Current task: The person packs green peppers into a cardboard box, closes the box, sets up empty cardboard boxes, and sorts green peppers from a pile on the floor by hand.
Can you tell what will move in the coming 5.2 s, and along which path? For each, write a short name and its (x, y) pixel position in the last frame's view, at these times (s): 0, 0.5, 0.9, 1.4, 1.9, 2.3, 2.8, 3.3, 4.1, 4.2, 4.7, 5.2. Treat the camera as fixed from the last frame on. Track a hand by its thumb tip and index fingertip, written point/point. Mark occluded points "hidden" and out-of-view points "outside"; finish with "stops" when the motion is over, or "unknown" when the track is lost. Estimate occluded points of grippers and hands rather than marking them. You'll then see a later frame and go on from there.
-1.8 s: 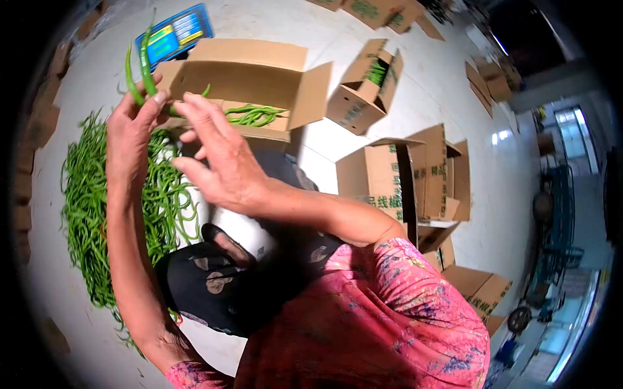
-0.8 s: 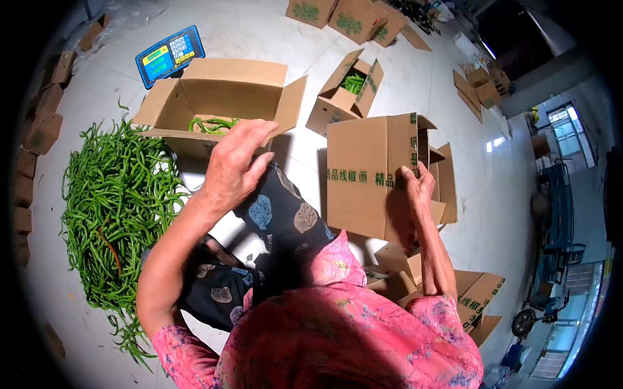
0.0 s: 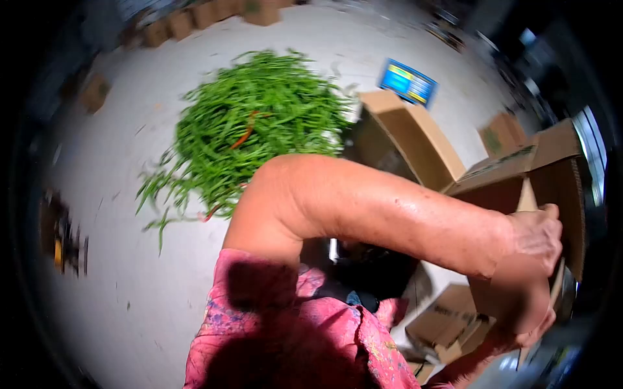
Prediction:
empty cardboard box with green print: (521, 204) (158, 107) (119, 249) (149, 267) (148, 276) (114, 240) (117, 172) (127, 168) (153, 214) (157, 223) (139, 289) (151, 271)
left hand: (519, 254)/(524, 239) (97, 194)/(90, 149) (126, 285)/(121, 275) (169, 271)/(157, 276) (163, 280)/(158, 277) (131, 239)/(124, 233) (132, 180)/(130, 174) (136, 177)/(136, 173) (172, 227)/(169, 216) (179, 240)/(174, 231) (152, 287)/(144, 283) (171, 256)/(159, 247)
right hand: (514, 293)/(525, 282) (352, 186)/(339, 177) (325, 180)/(324, 177) (271, 200)/(273, 201) (287, 216)/(289, 216) (289, 235)/(292, 230) (291, 223)/(282, 222) (295, 232)/(294, 230) (294, 231)/(285, 232) (296, 230)/(291, 235) (292, 230)/(291, 230) (299, 236)/(298, 232)

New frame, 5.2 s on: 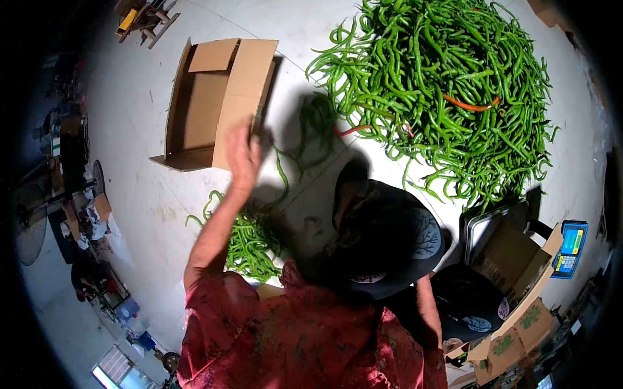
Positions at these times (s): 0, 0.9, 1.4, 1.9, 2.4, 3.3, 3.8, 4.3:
small bunch of green peppers: hidden (306, 112) (311, 118) (399, 158) (427, 188) (409, 194) (407, 193) (409, 189)
left hand: (256, 137)/(249, 118) (314, 122)/(301, 118) (327, 128)/(322, 124) (398, 172)/(401, 156) (339, 132)/(335, 125) (313, 120)/(310, 119) (352, 147)/(338, 139) (358, 135)/(339, 122)
right hand: (395, 239)/(398, 233) (404, 235)/(401, 228) (403, 228)/(402, 222) (403, 170)/(406, 162) (419, 183)/(420, 185) (402, 191)/(400, 190) stops

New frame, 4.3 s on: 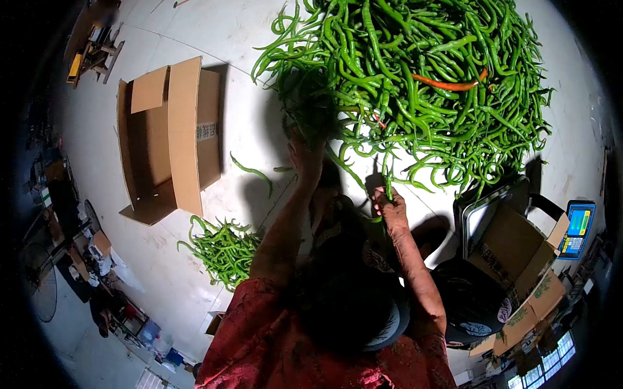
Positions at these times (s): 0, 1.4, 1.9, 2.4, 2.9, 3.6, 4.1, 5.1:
small bunch of green peppers: (387, 190) (357, 178) (364, 187) (435, 226) (540, 312) (543, 328) (544, 323) hidden
bunch of curved green peppers: hidden (311, 150) (250, 168) (287, 161) (576, 298) (576, 272) (558, 281) (557, 317)
curved red pepper: hidden hidden (267, 162) (316, 166) (550, 309) (546, 300) (531, 310) (528, 339)
left hand: (320, 137)/(296, 127) (322, 156)/(315, 151) (262, 174)/(254, 171) (293, 175)/(297, 171) (567, 309)/(573, 282) (568, 284)/(569, 271) (553, 297)/(562, 269) (543, 334)/(556, 307)
right hand: (376, 193)/(376, 190) (363, 184)/(357, 180) (368, 201)/(368, 194) (430, 235)/(421, 224) (532, 326)/(534, 301) (553, 327)/(550, 312) (568, 311)/(569, 302) (527, 348)/(540, 326)

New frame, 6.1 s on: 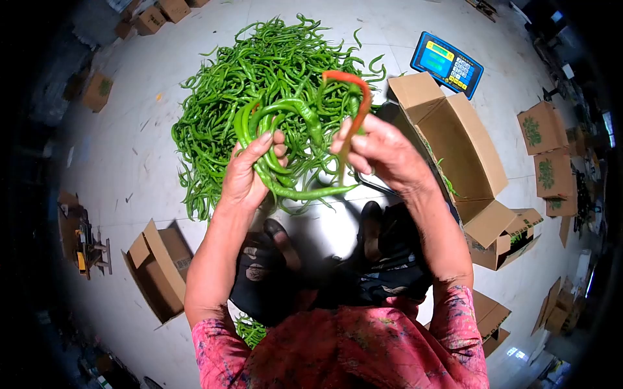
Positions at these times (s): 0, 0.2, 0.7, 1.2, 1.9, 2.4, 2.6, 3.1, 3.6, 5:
bunch of curved green peppers: (274, 141) (279, 143) (291, 149) (299, 167) (301, 157) (292, 154) (288, 157) (282, 159) (294, 148) (269, 155)
curved red pepper: (360, 105) (423, 94) hidden hidden hidden hidden hidden hidden hidden hidden
left hand: (264, 136)/(272, 125) (264, 135)/(273, 128) (285, 150)/(290, 133) (302, 171)/(314, 149) (302, 168)/(307, 148) (295, 166)/(300, 138) (298, 165)/(296, 140) (295, 167)/(296, 156) (294, 159)/(295, 153) (263, 136)/(284, 126)
right hand: (356, 137)/(340, 134) (428, 110)/(407, 100) (451, 142)/(456, 128) (331, 169)/(331, 150) (350, 148)/(330, 129) (347, 159)/(328, 145) (345, 167)/(322, 157) (391, 108)/(377, 94) (337, 141)/(323, 146) (307, 214)/(304, 189)

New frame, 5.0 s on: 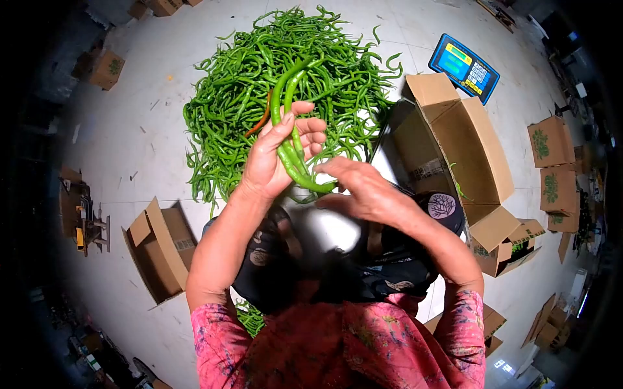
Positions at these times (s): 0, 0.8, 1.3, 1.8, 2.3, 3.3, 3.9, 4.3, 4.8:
bunch of curved green peppers: (290, 134) (292, 137) (308, 134) (340, 96) (519, 158) hidden hidden hidden hidden
left hand: (286, 114)/(308, 107) (301, 125)/(313, 111) (315, 127)/(322, 111) (353, 114)/(349, 91) (508, 158)/(519, 146) (227, 169)/(225, 163) (279, 86)/(273, 77) (312, 78)/(287, 62) (294, 73)/(282, 56)
right hand: (323, 198)/(321, 172) (353, 162)/(344, 157) (344, 166)/(357, 155) (341, 222)/(341, 214) (334, 218)/(331, 207) (332, 227)/(322, 216) (348, 211)/(331, 195) (357, 207)/(341, 185) (365, 210)/(351, 185)

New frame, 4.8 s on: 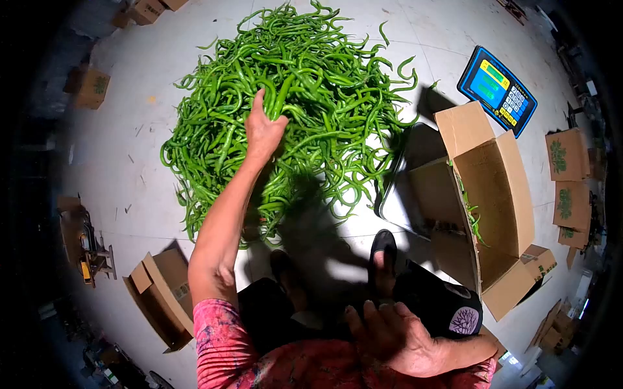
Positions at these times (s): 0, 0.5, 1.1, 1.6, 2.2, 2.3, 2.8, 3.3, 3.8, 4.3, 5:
handful of long green peppers: (274, 101) (184, 149) (236, 300) (280, 272) (281, 265) (277, 263) (241, 238) (277, 238) (321, 253) (389, 263) (385, 268)
few thick twisted green peppers: hidden hidden (328, 338) (350, 303) (326, 299) (329, 296) (358, 299) (549, 227) hidden hidden hidden
left hand: (282, 115)/(263, 90) (183, 166)/(196, 125) (223, 324)/(254, 261) (290, 273)/(300, 225) (287, 263)/(307, 245) (283, 253)/(302, 234) (256, 246)/(266, 218) (299, 257)/(308, 226) (354, 294)/(344, 251) (363, 302)/(366, 264) (323, 281)/(344, 251)
right hand: (371, 336)/(357, 312) (380, 342)/(365, 324) (351, 346)/(337, 301) (359, 330)/(365, 272) (327, 333)/(315, 297) (328, 332)/(308, 295) (365, 324)/(342, 285) (524, 267)/(530, 230) (374, 349)/(386, 274) (397, 274)/(371, 254) (413, 290)/(401, 267)

